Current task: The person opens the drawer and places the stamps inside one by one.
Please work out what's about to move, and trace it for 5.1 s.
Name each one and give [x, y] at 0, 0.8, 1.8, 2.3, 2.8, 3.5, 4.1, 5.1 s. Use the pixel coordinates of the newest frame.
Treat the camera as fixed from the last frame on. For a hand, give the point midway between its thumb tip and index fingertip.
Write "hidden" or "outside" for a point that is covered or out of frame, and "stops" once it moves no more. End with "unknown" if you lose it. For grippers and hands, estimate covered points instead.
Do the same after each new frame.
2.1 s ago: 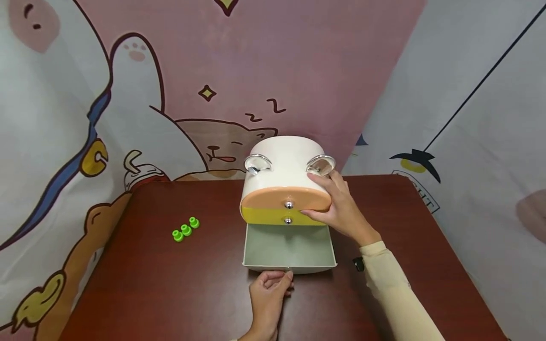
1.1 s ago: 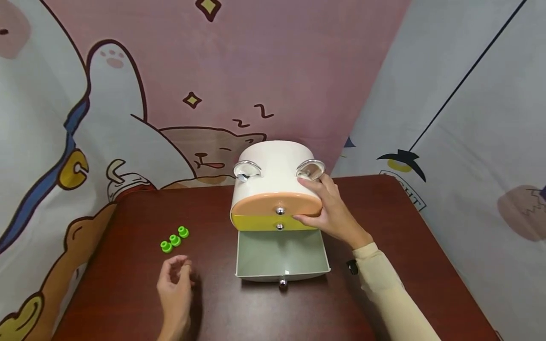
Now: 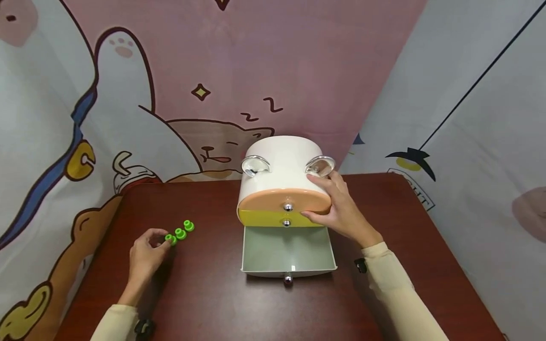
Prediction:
small green stamp: [171, 240] [181, 237] [265, 243] [277, 244] stops
left hand: [174, 239] [182, 240] [269, 244] [283, 245] [287, 244] [242, 229] [193, 227] [191, 237]

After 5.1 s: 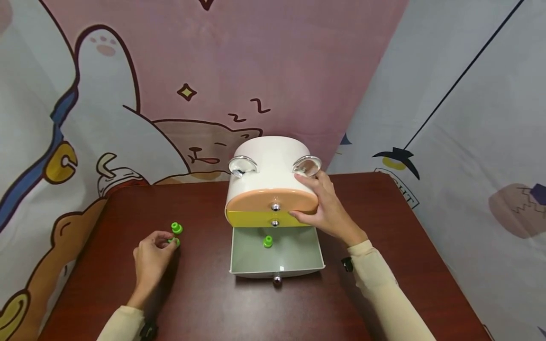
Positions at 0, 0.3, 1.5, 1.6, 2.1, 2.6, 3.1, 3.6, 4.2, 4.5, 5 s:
small green stamp: [174, 242] [176, 245] [269, 253] [273, 253] [287, 257] [286, 255] stops
left hand: [179, 239] [181, 244] [275, 251] [281, 252] [294, 256] [292, 255] [292, 256] [284, 245] [232, 229] [194, 221] [181, 226]

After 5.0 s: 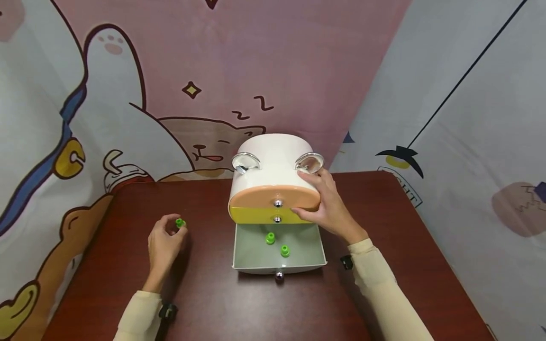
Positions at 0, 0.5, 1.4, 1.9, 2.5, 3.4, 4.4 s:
small green stamp: [181, 224] [182, 224] [200, 229] [232, 239] [269, 251] stops
left hand: [185, 222] [186, 222] [202, 230] [236, 241] [271, 252] [280, 251] [285, 279]

